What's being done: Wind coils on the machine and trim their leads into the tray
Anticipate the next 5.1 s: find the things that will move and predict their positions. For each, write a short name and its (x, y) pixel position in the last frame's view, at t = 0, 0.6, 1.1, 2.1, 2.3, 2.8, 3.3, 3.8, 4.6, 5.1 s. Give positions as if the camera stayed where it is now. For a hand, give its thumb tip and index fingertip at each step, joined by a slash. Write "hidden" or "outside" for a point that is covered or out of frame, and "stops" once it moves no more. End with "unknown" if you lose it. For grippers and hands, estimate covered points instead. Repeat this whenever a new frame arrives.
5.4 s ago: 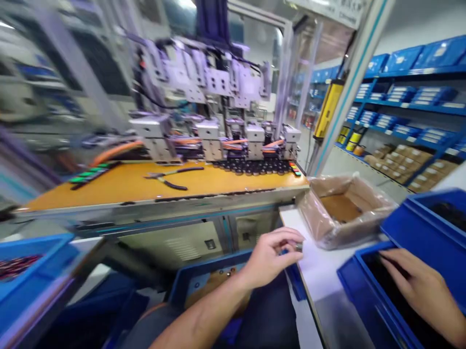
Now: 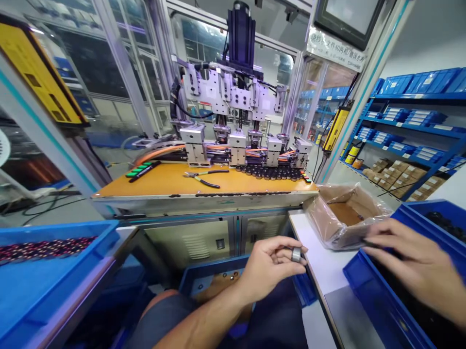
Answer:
wire cutters with black and yellow handles: (202, 177) (202, 177) (202, 177) (202, 177) (202, 177) (202, 177) (202, 177) (202, 177) (182, 152) (211, 112)
silver metal stator core: (296, 255) (198, 266) (183, 208) (186, 71) (188, 79) (193, 86) (242, 168) hidden hidden hidden
black plastic end cap: (292, 254) (193, 267) (180, 209) hidden hidden hidden hidden hidden hidden hidden
black plastic end cap: hidden (205, 263) (187, 207) (189, 71) (190, 79) (194, 86) (242, 167) hidden hidden hidden
left hand: (308, 275)/(301, 250) (209, 282)/(209, 253) (194, 223)/(189, 196) (186, 77)/(190, 69) (185, 82)/(193, 87) (193, 95)/(199, 90) (179, 157)/(179, 165) (189, 172)/(189, 181) (169, 122)/(189, 134) (175, 160)/(178, 172)

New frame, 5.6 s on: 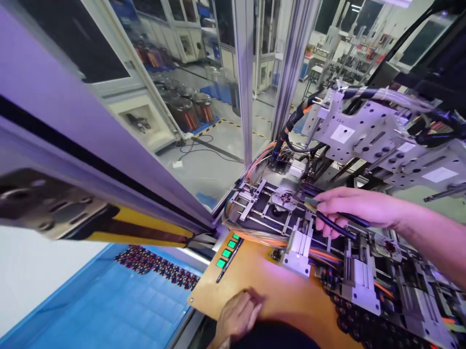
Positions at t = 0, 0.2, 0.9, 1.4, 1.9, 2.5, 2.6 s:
wire cutters with black and yellow handles: (326, 214) (314, 205) (311, 206) (365, 217) (394, 245) (407, 242) (426, 243)
right hand: (314, 215)/(320, 225) (297, 206)/(307, 215) (293, 204)/(302, 213) (351, 221)/(353, 229) (365, 241)/(377, 251) (381, 235)/(386, 246) (395, 236)/(399, 246)

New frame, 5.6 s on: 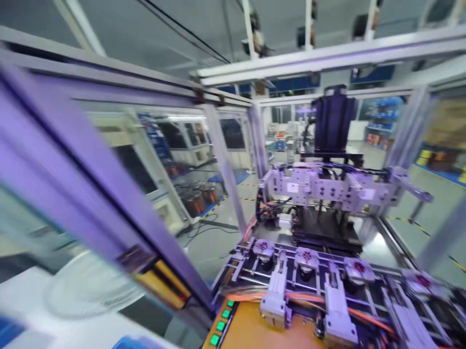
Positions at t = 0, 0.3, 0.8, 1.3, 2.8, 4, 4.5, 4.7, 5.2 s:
copper-wound stator: (264, 247) (264, 247) (264, 247) hidden outside hidden hidden hidden outside
copper-wound stator: (358, 267) (358, 267) (358, 267) (358, 267) (358, 267) hidden hidden (276, 341) outside
copper-wound stator: (422, 282) (422, 282) (422, 282) (422, 282) (422, 282) hidden hidden hidden outside
right hand: outside outside/(279, 339) outside (303, 259)/(302, 252) outside unknown

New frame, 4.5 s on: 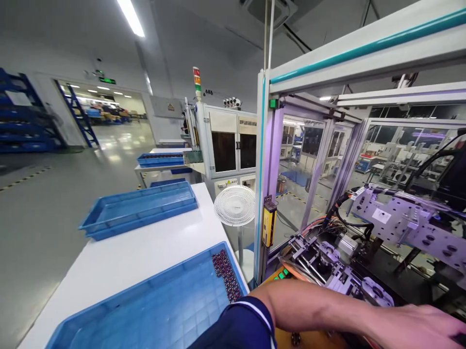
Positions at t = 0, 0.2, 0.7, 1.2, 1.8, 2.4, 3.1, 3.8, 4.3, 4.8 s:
copper-wound stator: hidden (338, 328) (307, 332) (285, 335) stops
unwound black-capped stator: hidden hidden hidden hidden outside (326, 343) (327, 248) hidden hidden hidden

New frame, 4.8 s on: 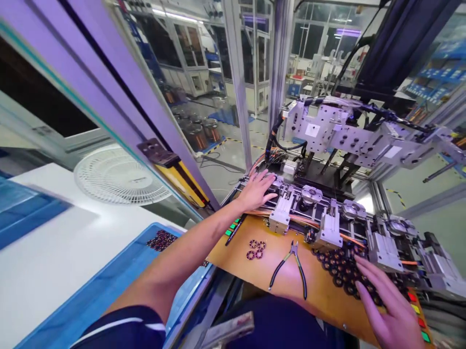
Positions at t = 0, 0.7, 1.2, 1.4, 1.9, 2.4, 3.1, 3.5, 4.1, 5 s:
unwound black-capped stator: hidden (337, 269) (311, 277) (313, 277) (303, 273) (298, 275) (316, 192) (311, 189) (311, 190) (314, 193)
left hand: (276, 194)/(275, 178) (283, 227)/(283, 198) (301, 284)/(305, 276) (300, 283)/(303, 276) (303, 288)/(307, 266) (299, 289)/(304, 269) (258, 256)/(247, 233) (258, 257)/(247, 234) (260, 258)/(248, 234) (310, 213)/(312, 196)
right hand: (359, 289)/(353, 269) (332, 278)/(325, 268) (311, 282)/(305, 274) (312, 281)/(307, 271) (309, 290)/(307, 272) (301, 286)/(299, 283) (320, 198)/(315, 200) (315, 192)/(310, 195) (322, 197)/(311, 195) (367, 287)/(362, 268)

